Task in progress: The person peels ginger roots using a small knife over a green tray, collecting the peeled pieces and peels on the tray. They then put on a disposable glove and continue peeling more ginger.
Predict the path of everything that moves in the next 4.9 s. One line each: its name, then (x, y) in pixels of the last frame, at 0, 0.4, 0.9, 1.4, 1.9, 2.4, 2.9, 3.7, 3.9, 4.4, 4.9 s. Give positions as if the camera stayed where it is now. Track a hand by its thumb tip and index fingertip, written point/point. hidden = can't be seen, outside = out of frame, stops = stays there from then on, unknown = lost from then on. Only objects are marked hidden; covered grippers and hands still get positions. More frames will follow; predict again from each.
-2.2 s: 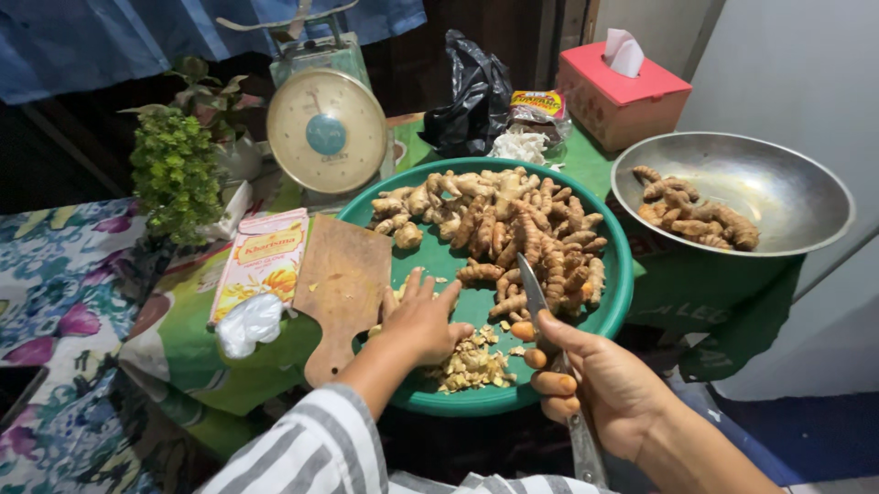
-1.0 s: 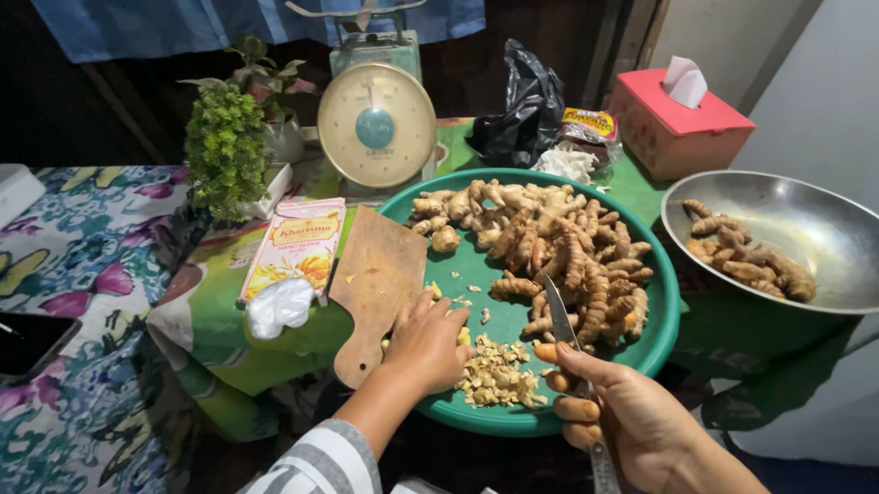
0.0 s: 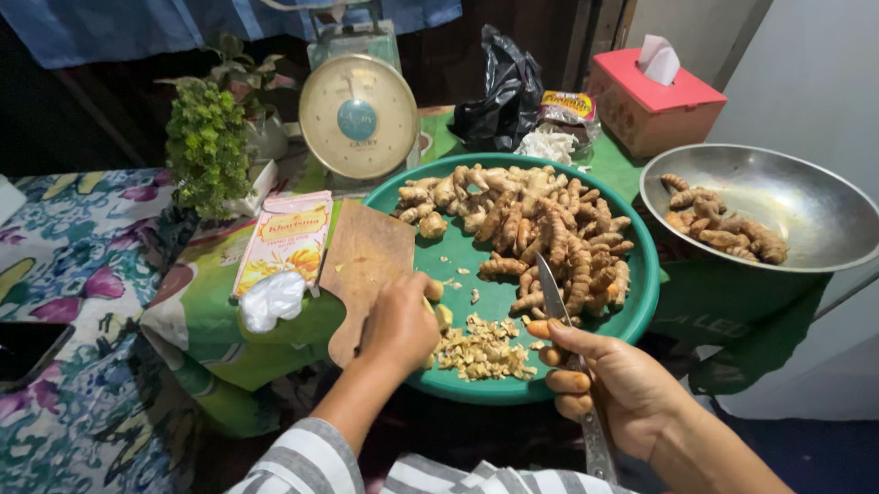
small metal knife: (574, 360) (572, 364) (575, 359) (582, 360) (626, 345) (607, 335) (632, 333) (596, 319) (549, 324) (560, 351) (536, 327)
small ginger piece: hidden hidden hidden hidden hidden hidden hidden (477, 297) (488, 293) (511, 296) (504, 300)
pile of peeled ginger chunks: (434, 318) (419, 335) (435, 314) (450, 335) (435, 325) (485, 307) (413, 299) (385, 363) stops
left hand: (424, 309)/(431, 294) (477, 327)/(467, 281) (457, 331)/(446, 311) (457, 281)/(447, 259) (410, 279)/(410, 268) (498, 307)/(478, 281) (450, 316)/(438, 293) (468, 284)/(478, 281) (476, 287)/(481, 272) (493, 295)/(490, 281) (493, 300)/(489, 292)
right hand: (556, 323)/(534, 335) (552, 326)/(531, 336) (559, 326)/(535, 334) (566, 323)/(545, 333) (615, 308)/(582, 309) (590, 311)/(581, 332) (615, 292)/(579, 298) (566, 259)/(541, 304) (544, 300)/(525, 302) (540, 326)/(519, 287) (540, 328)/(515, 305)

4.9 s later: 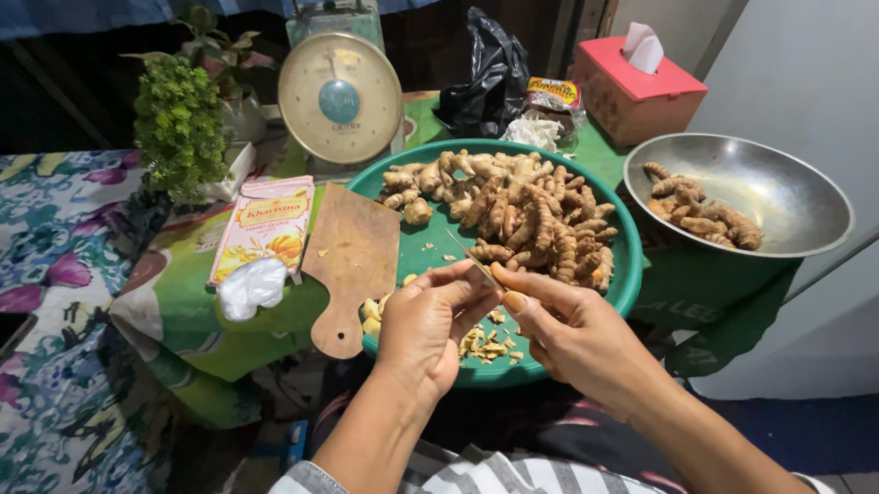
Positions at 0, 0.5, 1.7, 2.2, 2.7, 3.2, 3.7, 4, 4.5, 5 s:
small metal knife: (511, 302) (523, 329) (517, 313) (525, 321) (497, 311) (489, 303) (491, 303) (506, 321) (526, 326) (495, 302)
left hand: (470, 277)/(466, 270) (469, 274)/(467, 267) (473, 283)/(470, 269) (470, 298)/(475, 270) (452, 281)/(451, 268) (452, 281)/(451, 273) (455, 279)/(455, 269) (456, 280)/(460, 272) (460, 286)/(466, 276) (452, 285)/(451, 276)
right hand: (514, 302)/(491, 282) (509, 300)/(489, 282) (500, 283)/(494, 287) (518, 284)/(496, 282) (489, 311)/(474, 275) (488, 311)/(476, 289) (484, 300)/(478, 304) (491, 303)/(473, 277) (513, 285)/(501, 303) (491, 311)/(473, 281)

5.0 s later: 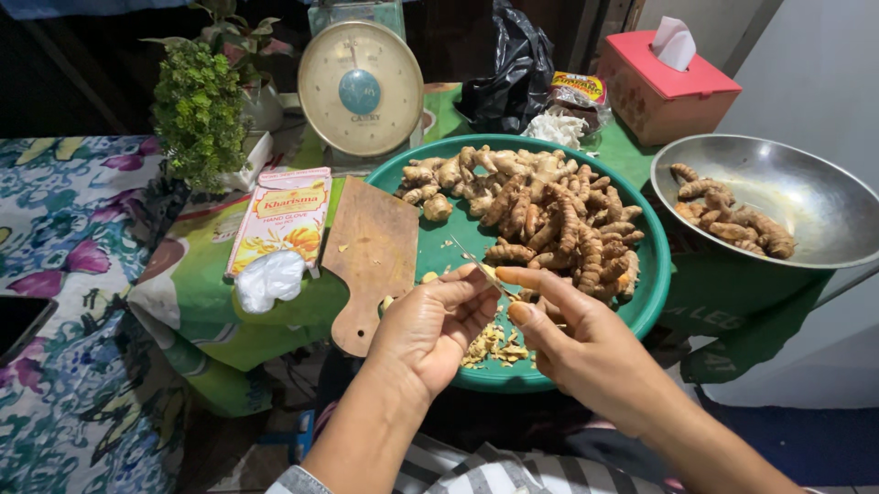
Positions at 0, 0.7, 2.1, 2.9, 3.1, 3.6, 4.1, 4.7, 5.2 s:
small metal knife: (519, 302) (549, 327) (539, 325) (527, 329) (529, 335) (544, 328) (508, 306) (503, 306) (550, 331)
small ginger piece: (488, 274) (497, 288) (487, 290) (488, 297) (486, 294) (495, 296) (486, 279) (484, 287) (487, 287)
left hand: (471, 282)/(470, 273) (492, 291)/(495, 268) (488, 290)/(486, 276) (483, 296)/(477, 285) (480, 294)/(474, 283) (491, 293)/(487, 281) (469, 285)/(470, 277) (472, 286)/(478, 275) (483, 286)/(471, 274)
right hand: (515, 311)/(495, 279) (542, 283)/(517, 286) (531, 286)/(519, 300) (513, 307)/(495, 298) (512, 305)/(488, 288) (531, 287)/(521, 301) (507, 309)/(495, 275) (509, 296)/(490, 283) (541, 291)/(528, 311)

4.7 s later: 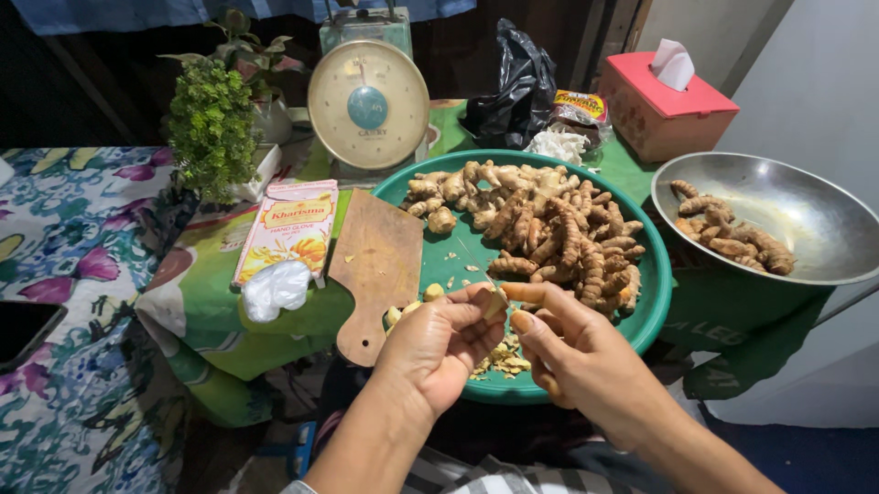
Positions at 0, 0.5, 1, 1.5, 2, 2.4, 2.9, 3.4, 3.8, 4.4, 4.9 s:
small metal knife: (511, 321) (557, 347) (522, 329) (511, 321) (523, 327) (555, 349) (513, 328) (513, 318) (550, 349) (512, 324) (512, 325)
left hand: (480, 301)/(486, 290) (491, 301)/(479, 289) (483, 306)/(483, 292) (481, 314)/(475, 293) (492, 311)/(493, 297) (488, 312)/(492, 298) (483, 318)/(485, 298) (499, 316)/(505, 311) (479, 307)/(478, 294) (478, 307)/(475, 299) (482, 308)/(482, 297)
right hand: (518, 312)/(498, 298) (549, 307)/(535, 326) (518, 319)/(501, 284) (518, 332)/(498, 306) (519, 316)/(504, 315) (546, 304)/(530, 323) (513, 329)/(489, 296) (515, 327)/(499, 312) (536, 308)/(513, 300) (510, 332)/(492, 310) (512, 327)/(497, 314)

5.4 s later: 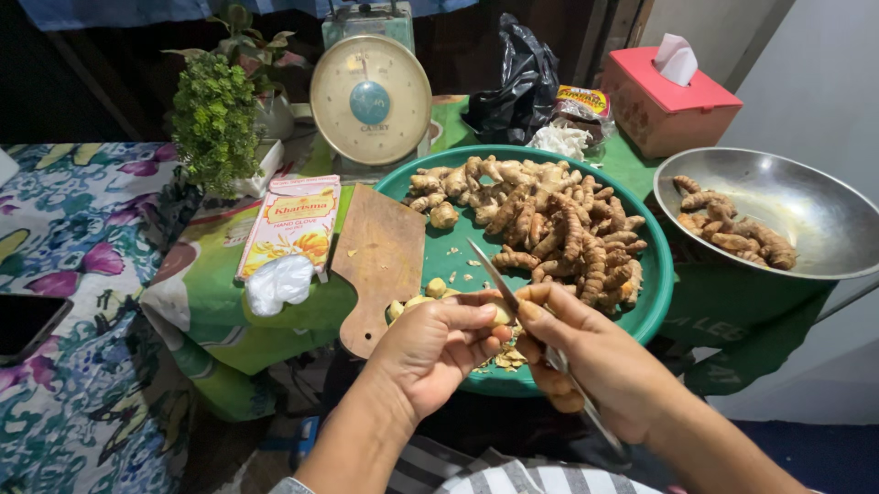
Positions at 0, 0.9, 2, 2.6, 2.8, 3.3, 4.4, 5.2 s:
small metal knife: (541, 342) (512, 319) (575, 340) (595, 344) (597, 346) (595, 342) (489, 315) hidden
small ginger piece: (496, 314) (490, 304) (415, 289) hidden hidden hidden hidden hidden
pile of peeled ginger chunks: (402, 309) (402, 309) (402, 309) (452, 317) (446, 302) (447, 308) (436, 322) (436, 322)
left hand: (486, 311)/(493, 301) (491, 313)/(491, 300) (417, 293)/(411, 275) (468, 371)/(469, 309) (457, 328)/(452, 292) (439, 355)/(435, 289) (283, 293)/(267, 271) (263, 280)/(260, 280)
right hand: (529, 310)/(514, 314) (514, 326)/(500, 300) (549, 323)/(536, 340) (564, 329)/(557, 345) (561, 329)/(559, 349) (559, 330)/(566, 356) (507, 316)/(510, 311) (306, 264)/(305, 252)

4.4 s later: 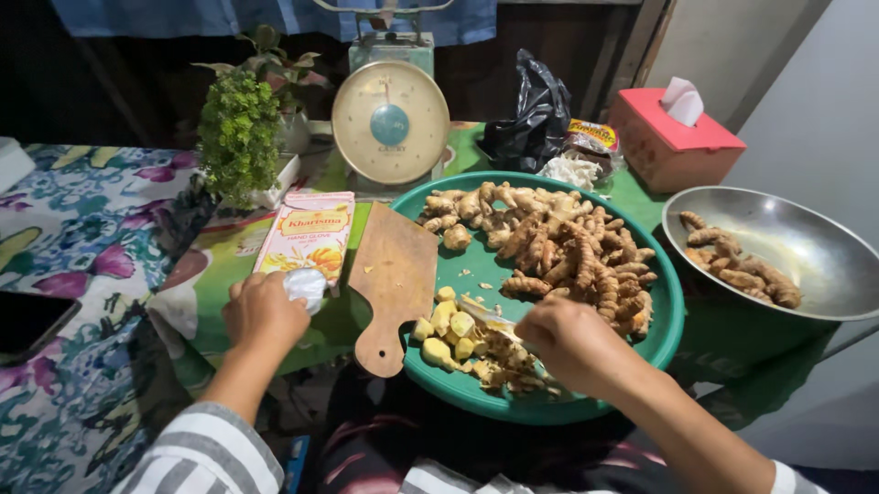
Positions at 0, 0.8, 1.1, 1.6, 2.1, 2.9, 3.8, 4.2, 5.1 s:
small metal knife: (514, 332) hidden hidden hidden hidden (529, 343) (529, 343) (529, 343) hidden
thin clear plastic bag: hidden (310, 287) (304, 272) (274, 287) (295, 324) (481, 282) (462, 273) (496, 274) (458, 269)
left hand: (299, 302)/(285, 280) (282, 288)/(279, 288) (304, 307)/(302, 287) (327, 292)/(313, 277) (331, 302)/(317, 291) (365, 289)/(446, 293) (476, 272)/(454, 269) (486, 283)/(451, 259) (473, 293)/(455, 257)
right hand: (524, 337)/(526, 332) (322, 275)/(321, 264) (308, 250)/(310, 249) (296, 265)/(288, 268) (261, 284)/(257, 291) (532, 198)/(519, 193) (516, 299)/(512, 282) (558, 263)/(554, 253) (486, 292)/(486, 295)

